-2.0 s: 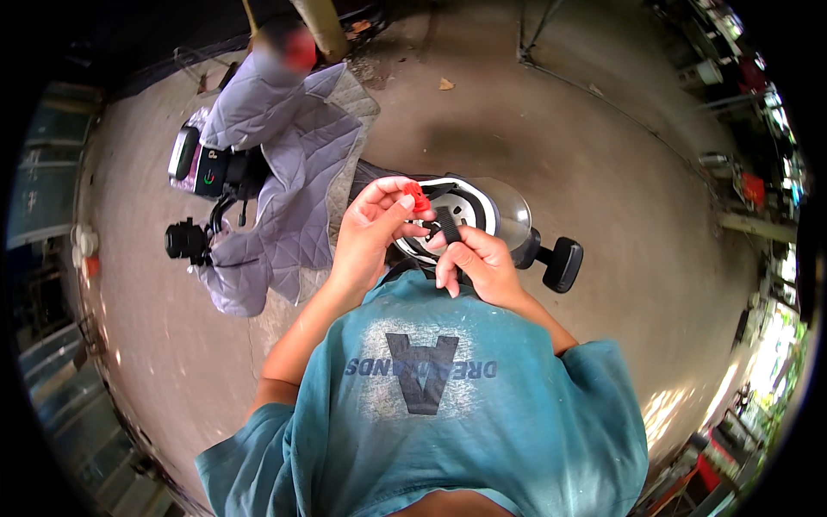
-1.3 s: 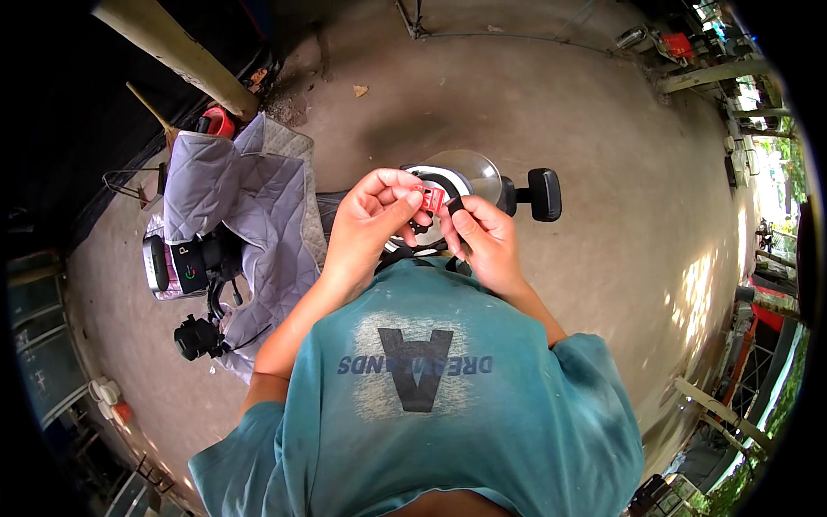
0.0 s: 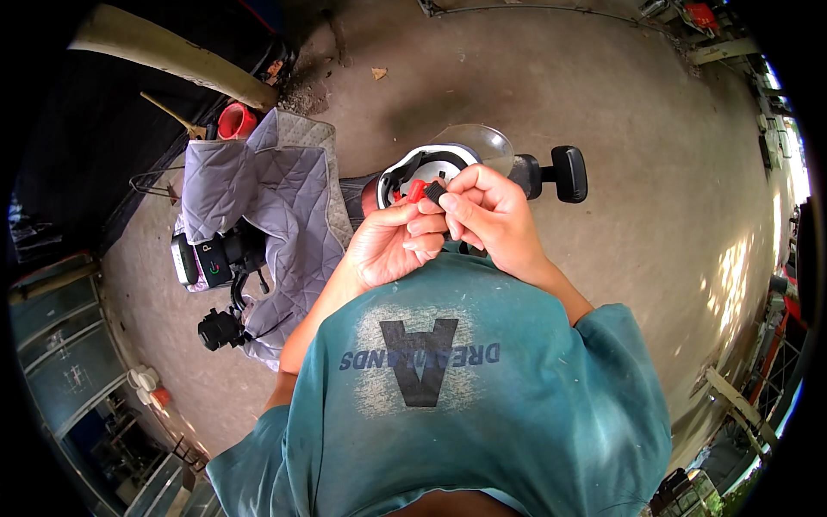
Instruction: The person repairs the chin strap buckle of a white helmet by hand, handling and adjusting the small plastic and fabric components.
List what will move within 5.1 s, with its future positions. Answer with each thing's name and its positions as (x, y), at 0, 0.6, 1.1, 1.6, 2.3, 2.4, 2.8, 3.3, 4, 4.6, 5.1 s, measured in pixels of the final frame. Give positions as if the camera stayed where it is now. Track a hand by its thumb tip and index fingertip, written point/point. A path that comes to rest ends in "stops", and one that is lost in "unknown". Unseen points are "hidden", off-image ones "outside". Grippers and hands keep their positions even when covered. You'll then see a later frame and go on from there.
small red plastic buckle: (416, 191) (430, 185) (436, 183) (439, 187) (452, 185) (451, 183) (439, 185) (440, 186) (440, 189) stops
black fabric chin strap: (434, 193) (444, 183) (443, 188) (443, 187) (461, 160) (460, 160) (439, 200) stops
left hand: (413, 197)/(432, 189) (424, 188)/(436, 188) (426, 184)/(444, 176) (430, 182)/(440, 178) (443, 189)/(450, 191) (440, 186)/(448, 190) (432, 189)/(442, 188) (431, 193)/(438, 188) (433, 196)/(439, 196) stops
right hand: (449, 197)/(451, 201) (457, 186)/(454, 189) (454, 186)/(450, 189) (452, 188)/(446, 185) (478, 136)/(474, 134) (477, 135)/(470, 131) (464, 163)/(450, 148) (449, 169)/(445, 166) (449, 178)/(447, 177) (446, 178)/(439, 164) (448, 188)/(440, 171)

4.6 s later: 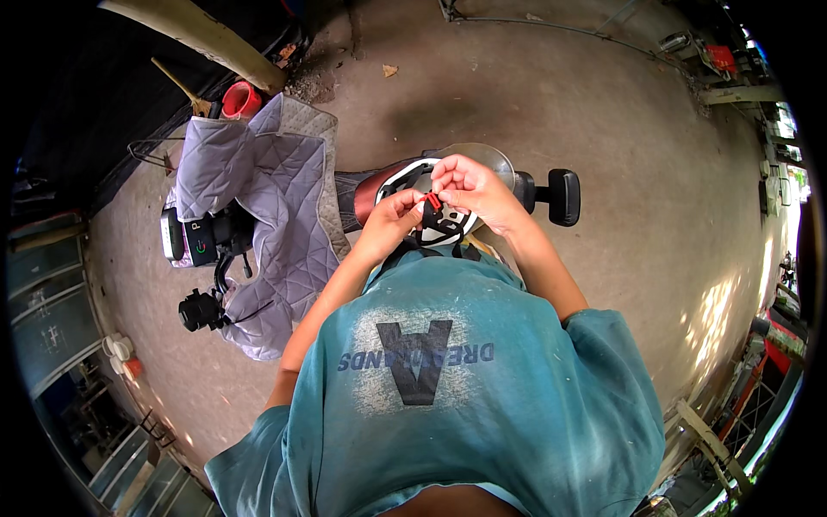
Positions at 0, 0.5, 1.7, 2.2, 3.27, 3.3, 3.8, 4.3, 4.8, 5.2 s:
small red plastic buckle: (433, 200) (436, 205) (430, 189) (428, 193) (430, 190) (430, 190) (431, 183) (435, 174) (441, 190) (432, 180)
black fabric chin strap: (429, 215) (431, 216) (430, 208) (432, 212) (434, 210) (434, 210) (433, 204) (435, 198) (446, 204) (434, 204)
left hand: (427, 207)/(430, 211) (427, 207)/(430, 212) (423, 193)/(420, 186) (430, 200)/(427, 189) (431, 194)/(430, 187) (430, 193)/(430, 186) (432, 188)/(434, 179) (433, 181)/(434, 173) (440, 193)/(443, 185) (434, 183)/(434, 177)
right hand: (441, 191)/(436, 176) (442, 201)/(436, 183) (438, 198)/(438, 173) (438, 199)/(438, 177) (439, 200)/(440, 191) (440, 199)/(440, 190) (446, 192)/(445, 180) (446, 183)/(449, 176) stops

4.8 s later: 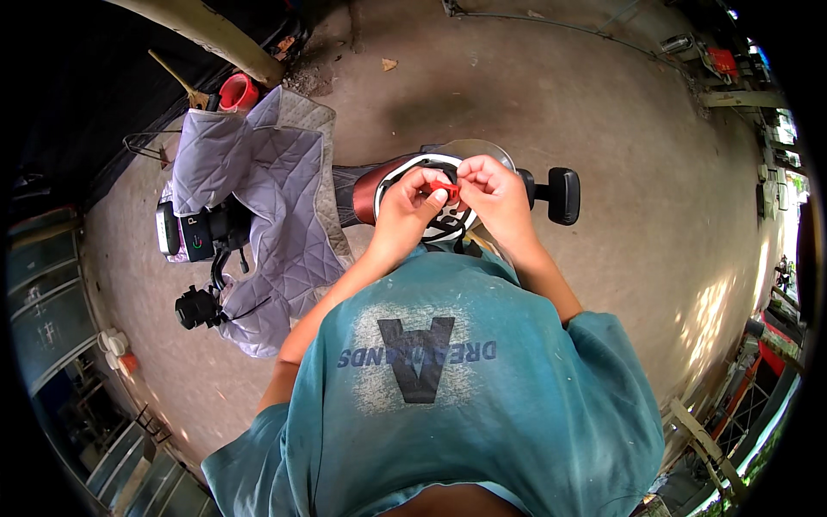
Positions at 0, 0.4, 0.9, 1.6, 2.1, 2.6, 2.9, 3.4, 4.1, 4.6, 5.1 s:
small red plastic buckle: (445, 189) (436, 179) (434, 175) (443, 171) (443, 168) (440, 182) (443, 186) (448, 178) (445, 172) (443, 171) (449, 197)
left hand: (444, 191)/(447, 183) (438, 182)/(438, 176) (432, 180)/(432, 171) (445, 177)/(443, 166) (443, 178)/(441, 166) (444, 186)/(444, 177) (450, 189)/(446, 182) (451, 186)/(448, 179) (441, 177)/(440, 173) (441, 177)/(439, 172) (435, 199)/(437, 190)
right hand: (460, 182)/(454, 173) (456, 185)/(447, 177) (449, 183)/(454, 175) (456, 177)/(461, 170) (457, 175)/(463, 167) (454, 191)/(451, 182) (464, 189)/(460, 181) (463, 185)/(467, 178) (461, 183)/(466, 174) (467, 180)/(474, 172) (480, 204)/(479, 204)

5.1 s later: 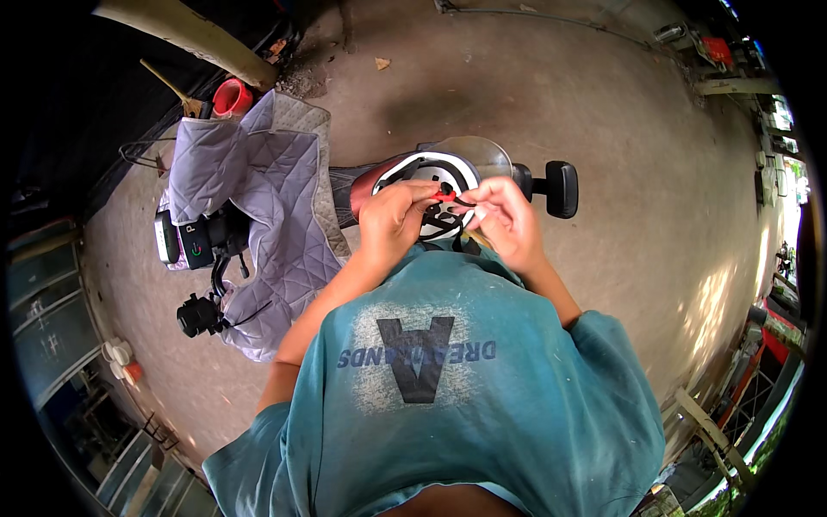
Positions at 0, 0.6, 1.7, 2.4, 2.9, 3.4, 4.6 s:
small red plastic buckle: (445, 196) (437, 214) (405, 210) (381, 194) (342, 172) (369, 181) (400, 199)
black fabric chin strap: (460, 204) (435, 223) (416, 226) (403, 211) (383, 198) (392, 189) (415, 218)
left hand: (431, 198)/(432, 190) (441, 228)/(443, 200) (406, 218)/(411, 204) (368, 184)/(375, 179) (334, 165)/(341, 158) (359, 173)/(364, 166) (394, 193)/(397, 187)
right hand: (476, 203)/(475, 203) (457, 210)/(451, 222) (484, 205)/(475, 189) (418, 226)/(420, 230) (425, 230)/(427, 233) (396, 201)/(397, 182) (461, 215)/(460, 198)

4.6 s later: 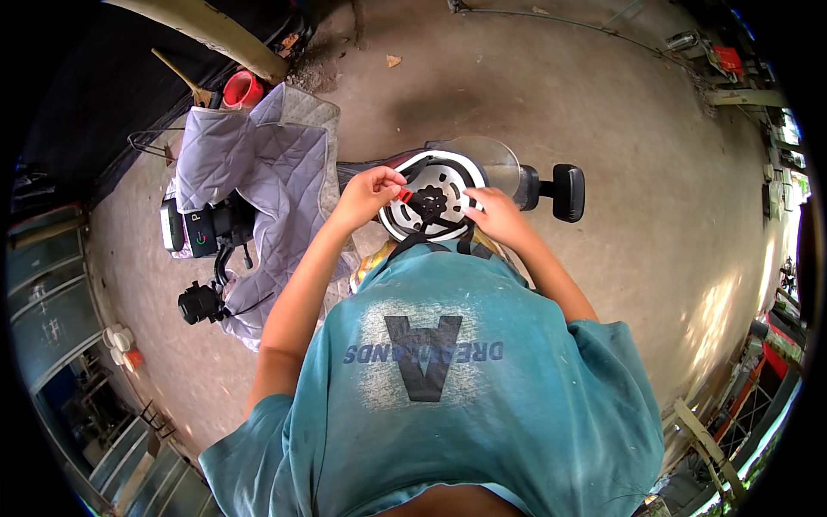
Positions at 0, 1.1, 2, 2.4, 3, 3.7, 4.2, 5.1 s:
white helmet with clear visor: (435, 194) (435, 194) (435, 194) (435, 194) (449, 205) (546, 1) (584, 7) (430, 194)
small red plastic buckle: (404, 195) (417, 180) (471, 210) (438, 200) (423, 205) (411, 101) (394, 101) (387, 207)
black fabric chin strap: (419, 215) (427, 209) (459, 230) (448, 229) (440, 226) (455, 80) (455, 98) (410, 216)
left hand: (399, 188)/(403, 183) (406, 173)/(410, 166) (409, 195)/(406, 192) (418, 194)/(431, 187) (422, 206)/(419, 200) (406, 112)/(411, 105) (392, 110)/(392, 106) (385, 211)/(382, 203)
right hand: (465, 213)/(465, 197) (421, 187)/(416, 192) (473, 219)/(466, 218) (444, 210)/(438, 210) (509, 180)/(522, 162) (711, 141)/(706, 90) (765, 181)/(783, 149) (494, 144)/(490, 144)

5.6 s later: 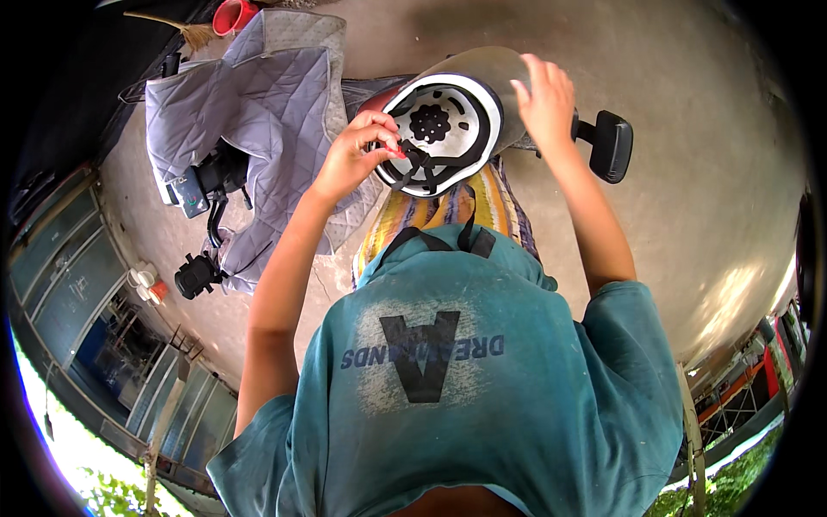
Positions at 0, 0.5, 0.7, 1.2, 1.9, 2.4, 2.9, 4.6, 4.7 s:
small red plastic buckle: (398, 153) (395, 154) (404, 157) (412, 147) (430, 158) (428, 153) (430, 159) (444, 152) (445, 153)
black fabric chin strap: (419, 160) (413, 162) (418, 168) (432, 158) (436, 174) (437, 173) (438, 179) (445, 103) (443, 100)
left hand: (397, 156)/(394, 148) (394, 152)/(396, 149) (399, 153)/(402, 152) (406, 139)/(413, 137) (424, 152)/(431, 134) (414, 146)/(423, 134) (416, 149)/(423, 136) (426, 147)/(447, 142) (428, 149)/(443, 145)
right hand: (515, 85)/(524, 66) (424, 154)/(417, 149) (428, 149)/(425, 148) (443, 147)/(440, 149) (439, 160)/(431, 150) (440, 167)/(433, 162) (442, 170)/(428, 152) (436, 115)/(436, 126) (436, 115)/(436, 124)

